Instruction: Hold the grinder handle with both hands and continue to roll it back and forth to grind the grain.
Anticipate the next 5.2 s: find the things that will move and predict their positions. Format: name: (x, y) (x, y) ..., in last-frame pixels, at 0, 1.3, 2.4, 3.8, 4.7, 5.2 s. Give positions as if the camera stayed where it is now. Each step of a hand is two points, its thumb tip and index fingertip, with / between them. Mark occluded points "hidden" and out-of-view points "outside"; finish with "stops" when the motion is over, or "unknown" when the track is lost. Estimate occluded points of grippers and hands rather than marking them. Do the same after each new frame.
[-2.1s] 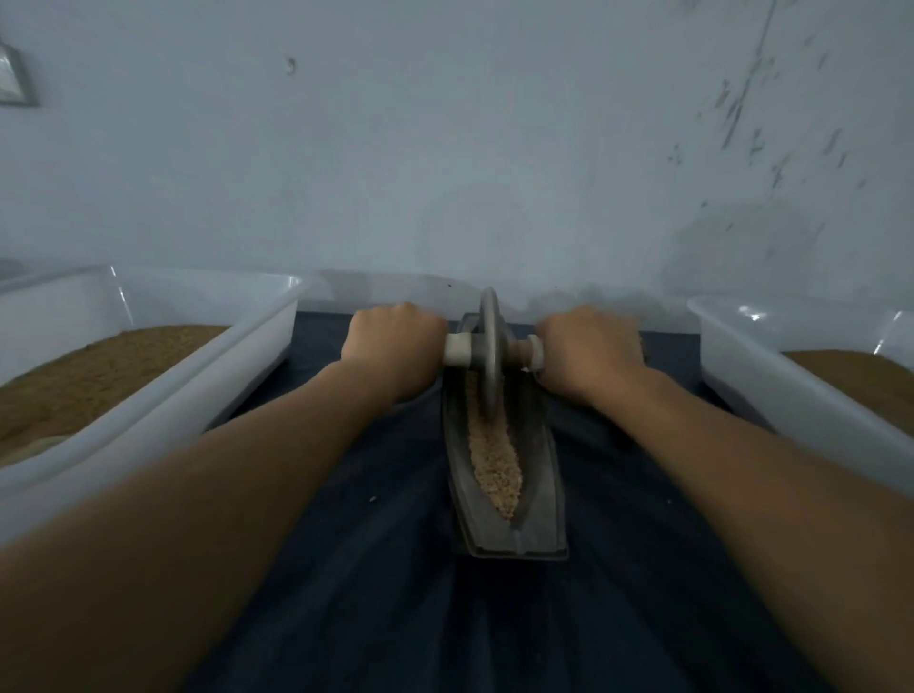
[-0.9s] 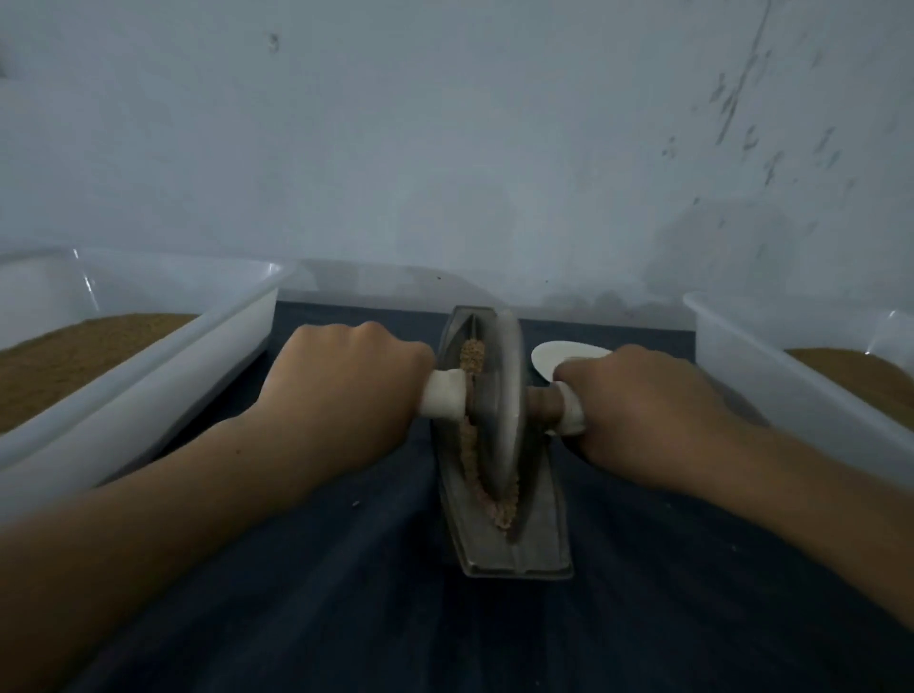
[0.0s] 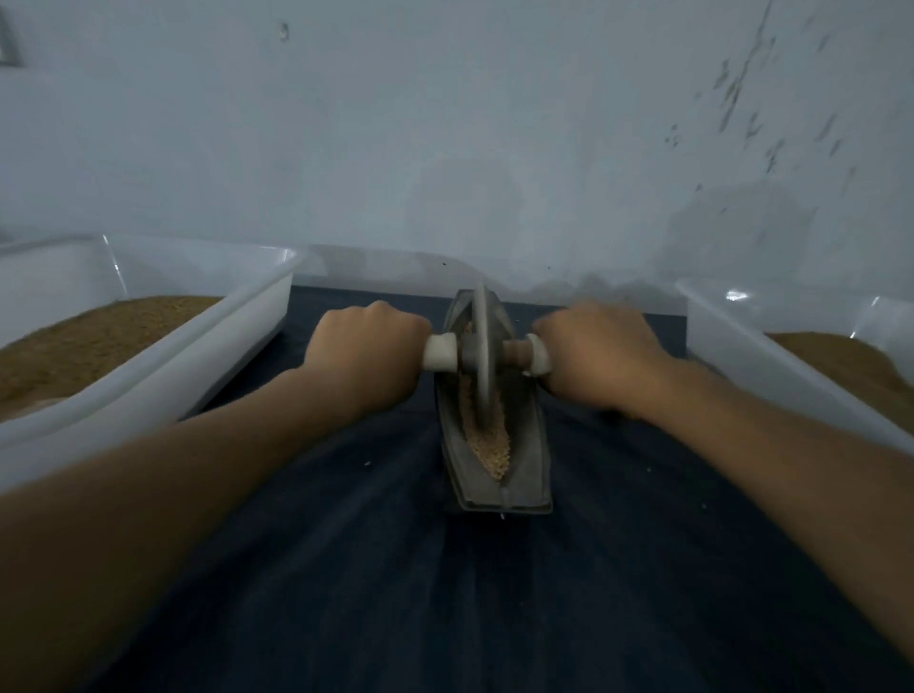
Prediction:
metal grinding wheel with wooden handle: (483, 353) (485, 343) (496, 341) (495, 375) (489, 359) (492, 363)
left hand: (411, 357)/(409, 348) (408, 337)/(404, 335) (415, 330)/(411, 326) (388, 375)/(392, 363) (408, 357)/(408, 353) (414, 356)/(414, 349)
right hand: (545, 363)/(559, 357) (541, 351)/(550, 344) (550, 349)/(560, 353) (571, 388)/(586, 374) (557, 387)/(576, 374) (558, 370)/(573, 368)

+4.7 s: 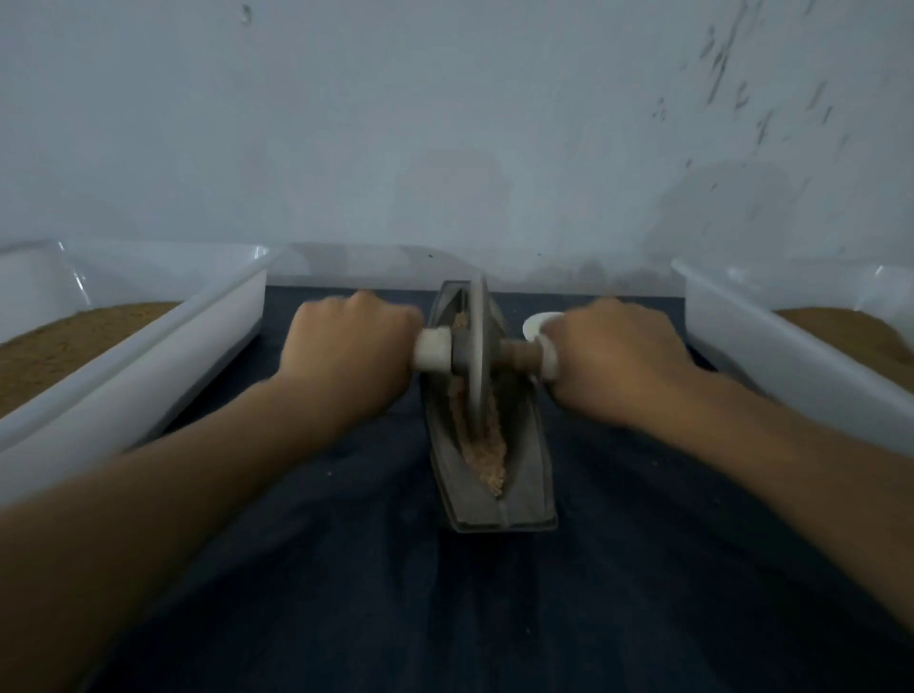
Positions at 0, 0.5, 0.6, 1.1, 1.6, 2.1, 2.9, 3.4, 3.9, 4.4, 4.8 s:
metal grinding wheel with wooden handle: (478, 353) (482, 357) (489, 379) (482, 377) (486, 378) (474, 355) (475, 314) (474, 323) (482, 339) (481, 343) (492, 378)
left hand: (391, 355)/(390, 351) (398, 354)/(397, 347) (379, 384)/(372, 371) (384, 379)/(379, 371) (387, 375)/(378, 366) (400, 360)/(398, 354) (412, 315)/(414, 307) (401, 330)/(396, 325) (399, 336)/(397, 334) (407, 343)/(395, 343) (381, 384)/(374, 369)
right hand: (554, 378)/(573, 364) (553, 361)/(569, 357) (572, 383)/(593, 368) (571, 383)/(593, 369) (570, 389)/(595, 372) (557, 368)/(572, 359) (522, 322)/(530, 322) (524, 337)/(539, 329) (545, 353)/(561, 351) (548, 350)/(559, 345) (581, 389)/(601, 367)

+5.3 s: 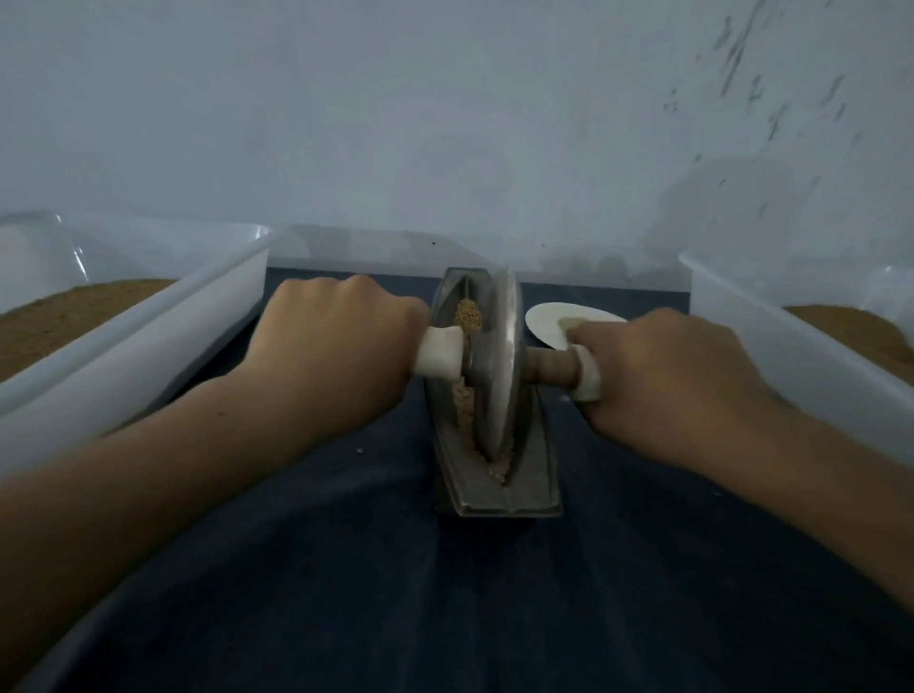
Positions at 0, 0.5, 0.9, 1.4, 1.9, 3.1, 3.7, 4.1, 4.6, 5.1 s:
metal grinding wheel with wooden handle: (500, 360) (496, 357) (470, 310) (477, 312) (478, 303) (493, 356) (496, 371) (474, 339) (479, 320) (478, 312)
left hand: (374, 360)/(377, 341) (380, 368)/(381, 356) (397, 317)/(397, 316) (400, 308)/(401, 310) (407, 303)/(407, 299) (388, 356)/(381, 342) (375, 372)/(373, 352) (389, 349)/(378, 340) (395, 316)/(394, 312) (394, 316)/(393, 312)
right hand: (583, 377)/(606, 367) (577, 377)/(597, 366) (538, 326)/(545, 323) (535, 324)/(542, 321) (532, 321)/(540, 320) (569, 364)/(594, 355) (576, 370)/(598, 358) (561, 350)/(571, 343) (549, 333)/(557, 324) (546, 332)/(558, 326)

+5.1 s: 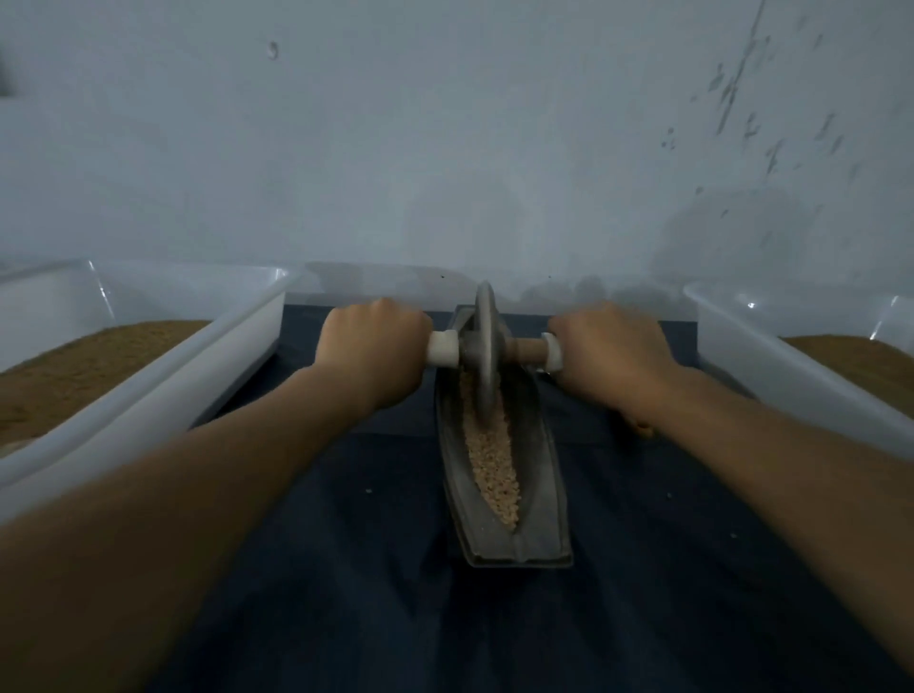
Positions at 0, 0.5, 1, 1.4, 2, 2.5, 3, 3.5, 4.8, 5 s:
metal grinding wheel with wooden handle: (487, 350) (497, 342) (484, 341) (494, 364) (483, 357) (483, 356) (490, 381) (498, 396) (485, 337) (508, 399)
left hand: (405, 355)/(405, 351) (423, 329)/(421, 325) (415, 342)/(410, 340) (413, 354)/(413, 352) (410, 360)/(403, 358) (403, 361)/(399, 360) (396, 372)/(392, 370) (378, 404)/(377, 396) (411, 339)/(407, 335) (385, 390)/(383, 378)
right hand: (554, 368)/(566, 363) (545, 356)/(555, 354) (547, 350)/(557, 344) (548, 376)/(560, 367) (553, 362)/(555, 355) (551, 362)/(555, 353) (564, 378)/(571, 367) (576, 405)/(599, 394) (531, 357)/(544, 355) (573, 409)/(601, 399)

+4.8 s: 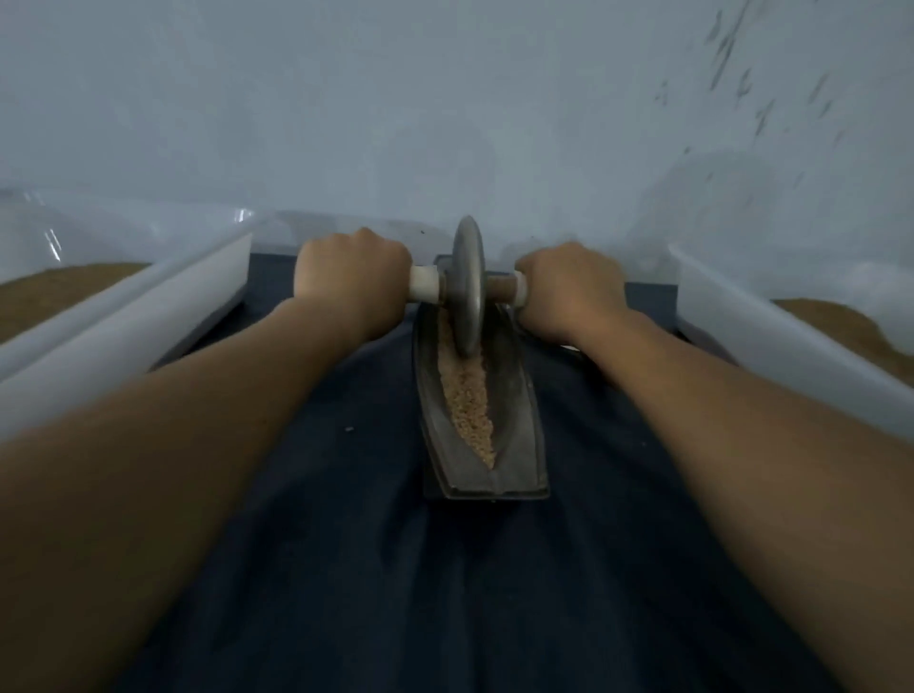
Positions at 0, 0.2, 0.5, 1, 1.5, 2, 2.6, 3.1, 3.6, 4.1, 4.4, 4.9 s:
metal grinding wheel with wooden handle: (467, 286) (489, 346) (470, 287) (467, 288) (463, 288) (461, 311) (461, 290) (469, 287) (466, 308) (464, 313) (475, 341) (464, 336)
left hand: (389, 285)/(384, 281) (360, 335)/(359, 322) (398, 280)/(395, 275) (396, 284)/(391, 277) (394, 291)/(388, 289) (387, 306)/(384, 302) (398, 291)/(394, 286) (399, 287)/(393, 281) (386, 308)/(378, 305) (388, 316)/(384, 317) (385, 334)/(379, 325) (379, 341)/(379, 331)
right hand: (513, 308)/(527, 307) (555, 358)/(583, 348) (528, 308)/(528, 305) (521, 307)/(531, 306) (522, 300)/(532, 299) (526, 316)/(541, 314) (525, 307)/(531, 302) (520, 303)/(532, 298) (528, 314)/(540, 309) (529, 318)/(544, 314) (555, 356)/(579, 347) (555, 347)/(566, 337)

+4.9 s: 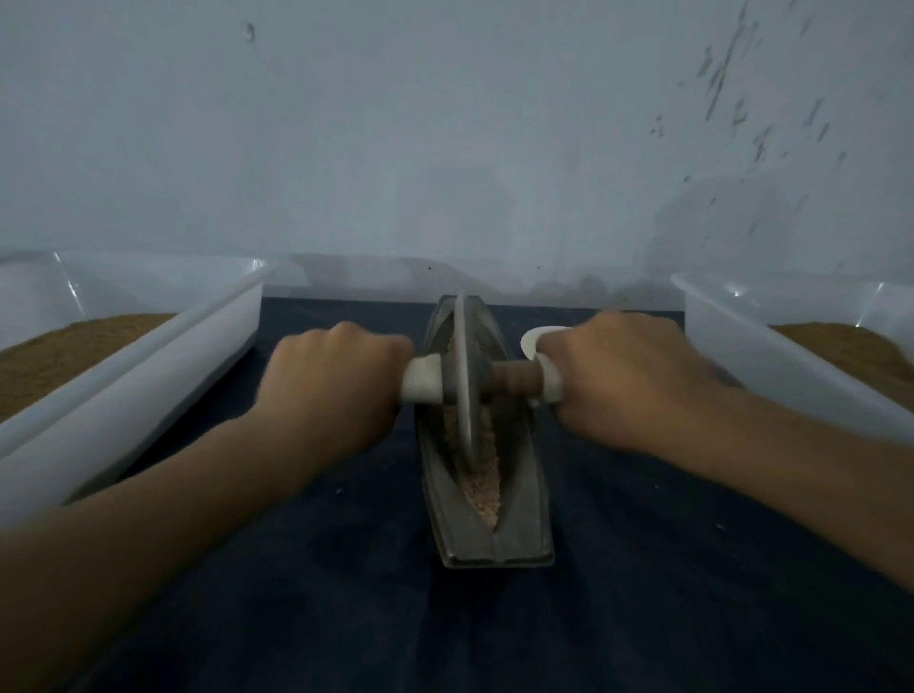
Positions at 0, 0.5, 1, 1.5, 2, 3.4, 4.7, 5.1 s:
metal grinding wheel with wooden handle: (467, 379) (475, 357) (471, 358) (471, 337) (472, 336) (478, 365) (482, 348) (459, 331)
left hand: (383, 386)/(382, 377) (391, 362)/(392, 354) (392, 357)/(393, 349) (397, 344)/(400, 340) (408, 326)/(410, 325) (376, 367)/(379, 364) (396, 345)/(398, 338) (387, 342)/(381, 343)
right hand: (559, 387)/(568, 376) (547, 378)/(565, 371) (540, 370)/(552, 363) (529, 360)/(545, 356) (526, 353)/(541, 350) (545, 377)/(559, 370) (543, 371)/(556, 364) (527, 334)/(531, 324)

